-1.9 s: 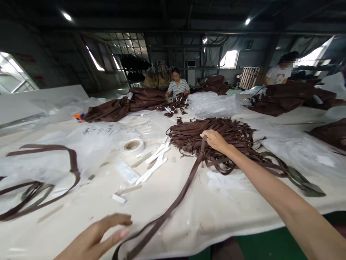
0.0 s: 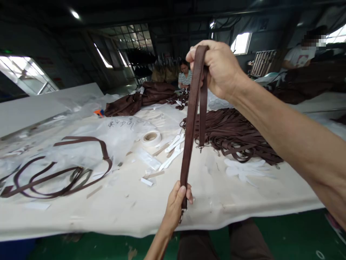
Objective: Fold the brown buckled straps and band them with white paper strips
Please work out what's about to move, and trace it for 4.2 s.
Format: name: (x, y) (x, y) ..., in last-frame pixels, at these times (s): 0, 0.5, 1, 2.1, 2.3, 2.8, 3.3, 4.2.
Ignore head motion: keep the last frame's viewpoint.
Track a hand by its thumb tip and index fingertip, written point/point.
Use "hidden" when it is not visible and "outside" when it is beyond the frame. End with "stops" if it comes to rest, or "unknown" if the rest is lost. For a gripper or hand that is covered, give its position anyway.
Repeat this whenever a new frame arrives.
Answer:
brown buckled strap: (194, 108) (179, 93) (209, 186) (200, 189) (208, 191) (192, 195) (187, 195) (190, 188)
left hand: (184, 184)/(189, 187) (199, 153)/(205, 157) (173, 190)/(177, 186) (176, 190)/(182, 184) (176, 186)/(183, 183) (179, 185)/(183, 187) (182, 189)/(186, 188) (191, 193)/(188, 189)
right hand: (191, 55)/(193, 57) (185, 37)/(192, 51) (241, 183)/(244, 182) (227, 192)/(217, 190) (226, 194)/(220, 200) (204, 192)/(209, 197) (195, 188)/(197, 191) (196, 186)/(195, 189)

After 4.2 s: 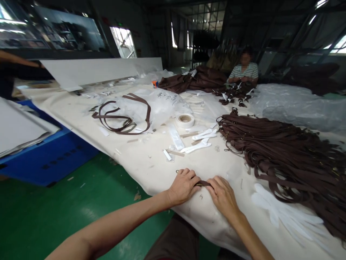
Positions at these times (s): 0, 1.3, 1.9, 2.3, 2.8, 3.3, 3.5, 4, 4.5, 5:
brown buckled strap: (202, 183) (218, 179) (246, 199) (241, 201) (239, 203) (239, 199) (238, 198) (238, 198) (235, 198) (234, 202)
white paper strip: hidden hidden (241, 188) (242, 221) (247, 204) (245, 205) (245, 202) (243, 201) (240, 201) (241, 207)
left hand: (201, 189)/(199, 183) (218, 179)/(218, 182) (242, 205)/(242, 193) (234, 202)/(238, 199) (234, 206)/(242, 200) (236, 204)/(240, 199) (235, 203)/(238, 197) (235, 203)/(237, 197) (236, 203)/(238, 198) (234, 206)/(234, 200)
right hand: (209, 186)/(207, 188) (279, 199)/(279, 202) (246, 201)/(246, 209) (241, 215)/(236, 219) (250, 218)/(246, 214) (248, 205)/(247, 207) (246, 200)/(246, 205) (242, 200)/(243, 205) (241, 197)/(238, 200) (241, 192)/(240, 195)

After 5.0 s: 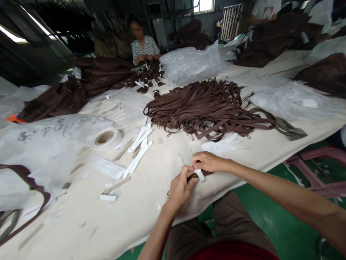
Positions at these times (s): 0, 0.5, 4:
left hand: (195, 179)/(194, 174) (199, 176)/(198, 169) (174, 163)/(175, 158)
right hand: (194, 164)/(194, 167) (188, 157)/(189, 158) (212, 136)/(209, 140)

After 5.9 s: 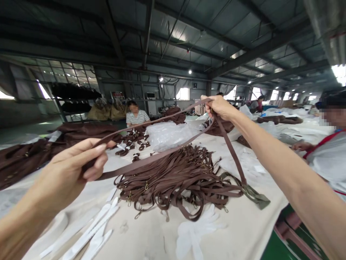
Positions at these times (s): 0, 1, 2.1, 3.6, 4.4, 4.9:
brown buckled strap: (181, 130) hidden (195, 248) outside outside outside
right hand: (199, 94)/(207, 106) outside/(245, 224) (192, 153)/(191, 158) outside outside outside

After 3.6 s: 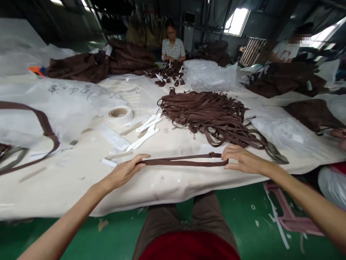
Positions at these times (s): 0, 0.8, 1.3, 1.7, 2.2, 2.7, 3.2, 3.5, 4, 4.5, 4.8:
brown buckled strap: (185, 161) (174, 166) (178, 173) (157, 174) (156, 173) (162, 165) (164, 161) (160, 160) (159, 159) (148, 150) (166, 151)
white paper strip: hidden hidden hidden hidden hidden hidden hidden hidden hidden (205, 122) (186, 165)
left hand: (144, 164)/(147, 160) (148, 166)/(153, 165) (147, 162)/(152, 165) (153, 164)/(157, 166) (152, 165)/(155, 168) (155, 174)/(158, 164) (158, 168)/(155, 165) (155, 169)/(153, 166) (156, 169)/(153, 167) (148, 161)/(149, 161) (163, 161)/(164, 161)
right hand: (226, 167)/(226, 164) (189, 171)/(182, 165) (184, 174)/(185, 179) (170, 168)/(172, 170) (170, 164)/(170, 168) (170, 164)/(169, 166) (175, 164)/(171, 159) (222, 158)/(211, 154) (215, 158)/(208, 160) (206, 122)/(204, 121) (174, 149)/(177, 153)

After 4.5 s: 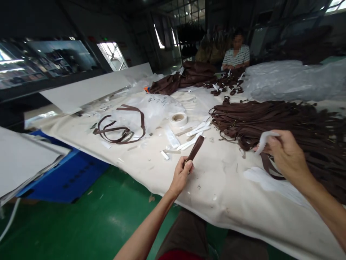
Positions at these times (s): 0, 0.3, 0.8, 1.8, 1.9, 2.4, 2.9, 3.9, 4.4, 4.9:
brown buckled strap: (193, 152) (209, 160) (212, 173) (213, 180) (210, 180) (209, 180) (209, 181) (215, 181) (210, 178) (204, 175)
white paper strip: (264, 139) (228, 183) (220, 193) (217, 182) (216, 181) (215, 179) (214, 184) (212, 176) (213, 170) (211, 167)
left hand: (191, 162)/(192, 163) (204, 169)/(205, 169) (207, 179)/(209, 179) (210, 183)/(213, 175) (210, 183)/(213, 175) (210, 182)/(213, 178) (209, 182)/(208, 177) (212, 175)/(212, 181) unknown
right hand: (266, 139)/(263, 137) (217, 160)/(220, 165) (210, 177)/(210, 180) (217, 184)/(220, 184) (217, 180)/(219, 182) (217, 176)/(216, 179) (214, 175)/(213, 178) (210, 163)/(211, 165) (213, 160)/(214, 163) (211, 127)/(214, 124)

